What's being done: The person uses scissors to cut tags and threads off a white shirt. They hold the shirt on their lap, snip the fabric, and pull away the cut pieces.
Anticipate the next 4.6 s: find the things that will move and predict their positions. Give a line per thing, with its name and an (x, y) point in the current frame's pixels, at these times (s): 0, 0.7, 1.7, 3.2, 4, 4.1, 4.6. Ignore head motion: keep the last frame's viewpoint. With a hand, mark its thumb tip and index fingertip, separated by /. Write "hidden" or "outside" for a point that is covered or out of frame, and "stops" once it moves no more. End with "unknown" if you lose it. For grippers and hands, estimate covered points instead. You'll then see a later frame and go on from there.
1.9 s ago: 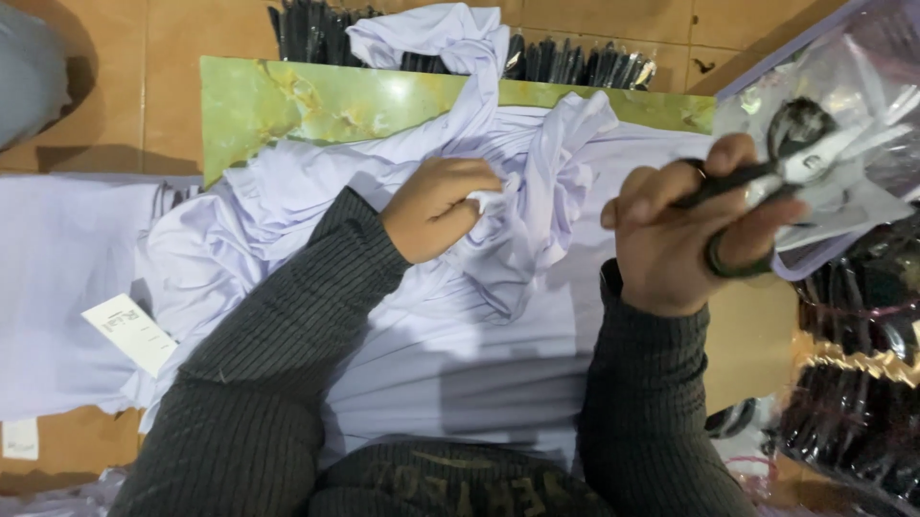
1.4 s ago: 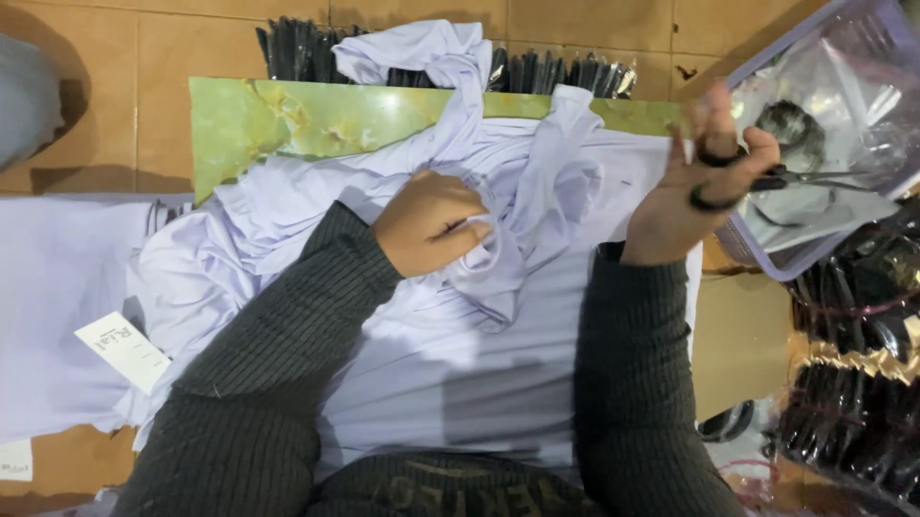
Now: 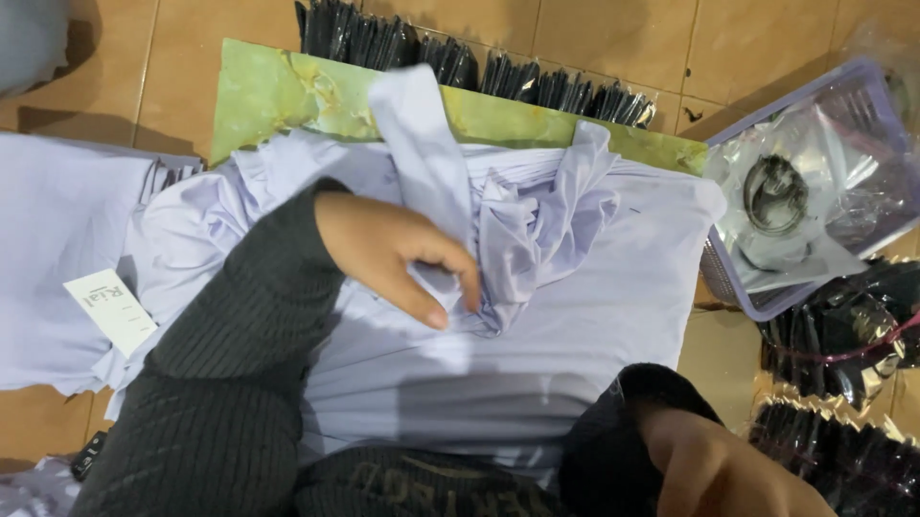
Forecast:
black-handled scissors: hidden (804, 482) (559, 281) (594, 312) (660, 262) (644, 256) (521, 263)
white shirt stack: (446, 287) (443, 288) (450, 294) (456, 301) stops
left hand: (445, 302)/(468, 295) (432, 137)/(403, 150) (483, 213)/(504, 178) (498, 224)/(507, 225) (500, 209)/(510, 218) (489, 195)/(499, 205) (493, 203)/(501, 214)
right hand: (747, 422)/(804, 384) (770, 516)/(820, 490) (503, 255)/(543, 255) (513, 269)/(570, 270) (567, 234)/(600, 243) (553, 254)/(590, 256) (482, 292)/(527, 282)

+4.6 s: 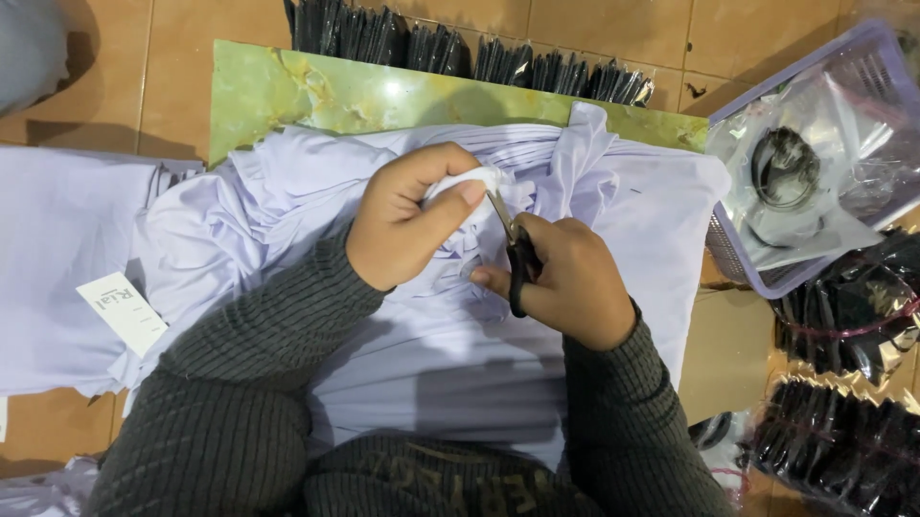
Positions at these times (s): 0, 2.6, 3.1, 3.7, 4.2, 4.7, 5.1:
black-handled scissors: (515, 244) (730, 184) (707, 191) (695, 220) (668, 240) (707, 238) (678, 238)
white shirt stack: (448, 287) (474, 266) (460, 271) (419, 303) (419, 282) (481, 287) (490, 297)
left hand: (479, 182)/(488, 193) (368, 172)/(335, 98) (299, 129)/(248, 79) (254, 209)/(183, 166) (476, 203)/(475, 112) (593, 210)/(599, 138) (569, 248)/(533, 228)
right hand: (477, 275)/(522, 263) (728, 185)/(717, 168) (708, 171)/(699, 191) (672, 194)/(707, 182) (648, 228)/(687, 210) (705, 213)/(703, 218) (671, 237)/(684, 226)

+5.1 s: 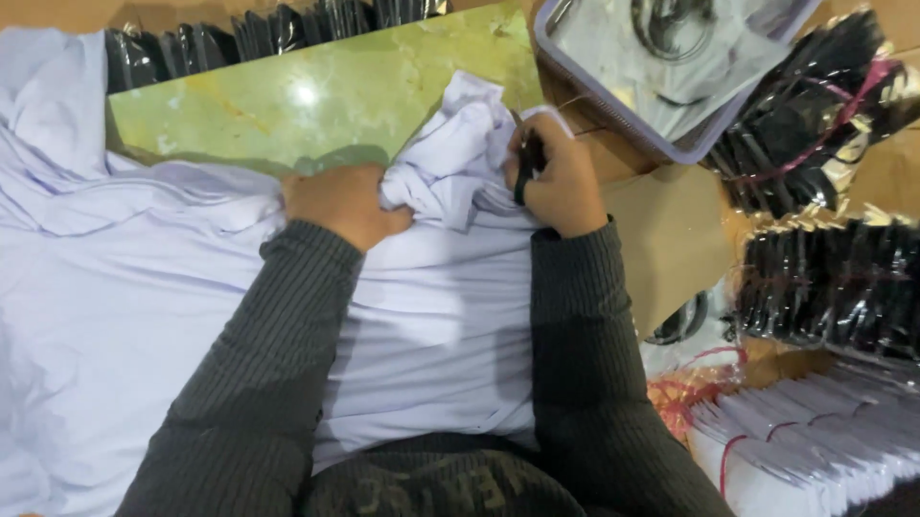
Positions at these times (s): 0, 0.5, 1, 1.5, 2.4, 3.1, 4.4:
black-handled scissors: (526, 155) (507, 213) (617, 122) (647, 127) (683, 136) (549, 138) (564, 141)
white shirt stack: (352, 294) (381, 290) (376, 296) (378, 292) (380, 297) stops
left hand: (416, 211)/(382, 203) (415, 157)/(406, 153) (408, 147)/(381, 180) (408, 152)/(395, 154) (410, 203)/(430, 195) (446, 171)/(424, 193) (431, 135)/(420, 147)
right hand: (521, 157)/(524, 140) (493, 234)/(476, 203) (581, 107)/(613, 91) (601, 105)/(629, 93) (630, 113)/(652, 121) (510, 151)/(534, 153) (513, 137)/(537, 126)

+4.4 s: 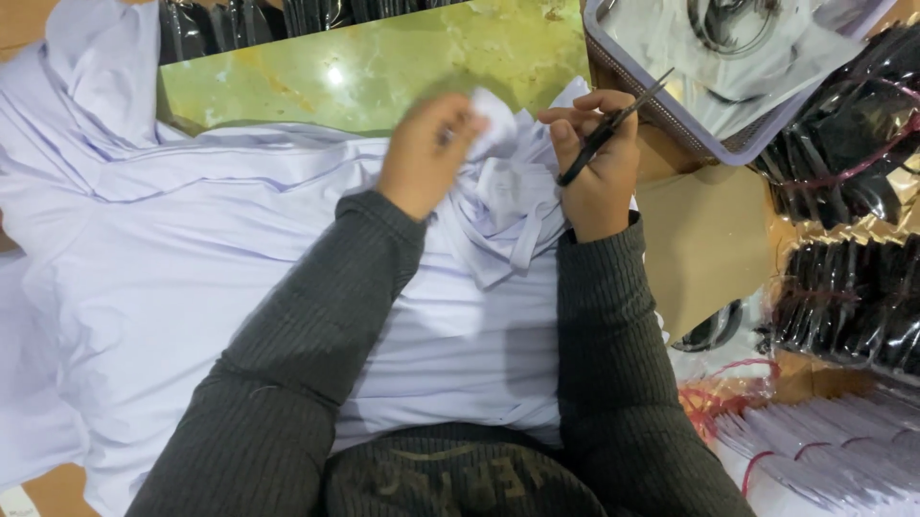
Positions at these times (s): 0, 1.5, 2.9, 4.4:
black-handled scissors: (611, 126) (621, 161) (563, 198) (612, 169)
white shirt stack: (402, 280) (406, 271) (409, 271) (418, 270)
left hand: (470, 115)/(458, 127) (489, 148)/(491, 133) (502, 166)/(514, 149) (466, 139)/(452, 156)
right hand: (558, 120)/(583, 109) (556, 132)/(594, 154) (518, 159)/(548, 169) (540, 156)/(569, 170)

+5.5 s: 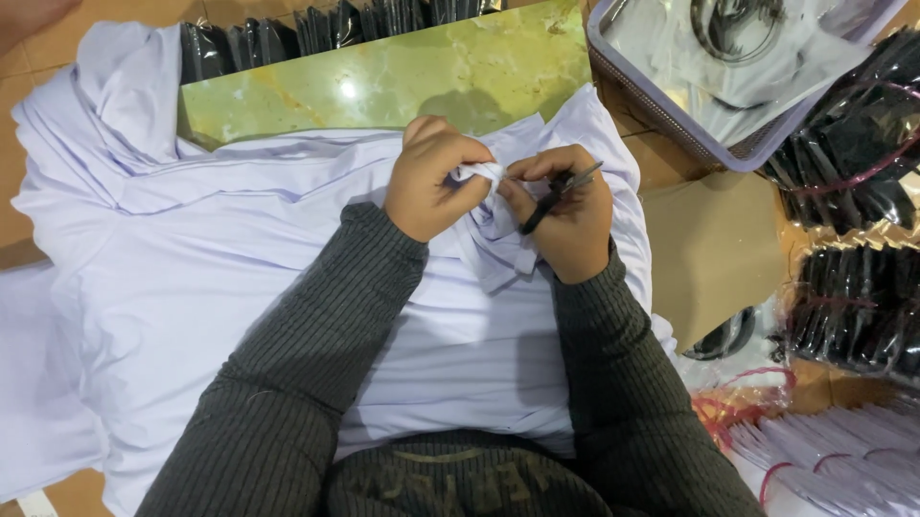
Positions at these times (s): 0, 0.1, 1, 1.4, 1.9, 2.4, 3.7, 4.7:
black-handled scissors: (561, 190) (564, 190) (512, 180) (513, 179) (554, 179) (662, 173) (571, 196) (555, 167)
white shirt stack: (417, 280) (417, 280) (415, 279) (417, 281) (417, 279) (395, 273) (418, 279) (424, 285)
left hand: (491, 169)/(491, 159) (493, 175)/(491, 159) (471, 136)/(467, 138) (468, 135)/(469, 133) (471, 139)/(472, 138) (233, 63)/(236, 42) (443, 110)/(454, 125) (503, 152)/(503, 142)
right hand: (496, 181)/(533, 177) (502, 176)/(537, 176) (487, 205)/(525, 196) (489, 198)/(525, 200) (519, 163)/(548, 163) (622, 163)/(627, 141) (530, 173)/(561, 164) (516, 164)/(540, 153)

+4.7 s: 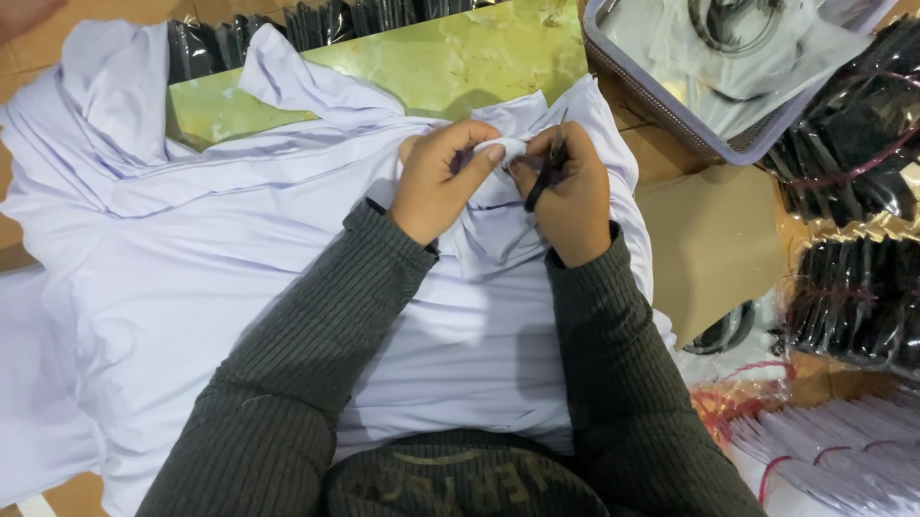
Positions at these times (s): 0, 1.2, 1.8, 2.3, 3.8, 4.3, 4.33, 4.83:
black-handled scissors: (551, 162) (503, 177) (570, 175) (547, 195) (574, 174) (605, 145) stops
left hand: (498, 148)/(498, 138) (468, 132)/(463, 132) (473, 139)/(469, 133) (489, 152)/(504, 144) (516, 194)/(494, 162) (478, 144)/(484, 173) (479, 143)/(484, 173) (499, 175)/(489, 166)
right hand: (512, 160)/(536, 148) (485, 196)/(520, 200) (530, 148)/(557, 137) (499, 186)/(541, 157) (510, 167)/(549, 162) (544, 144)/(572, 147) (545, 143)/(573, 147) (539, 147)/(571, 147)

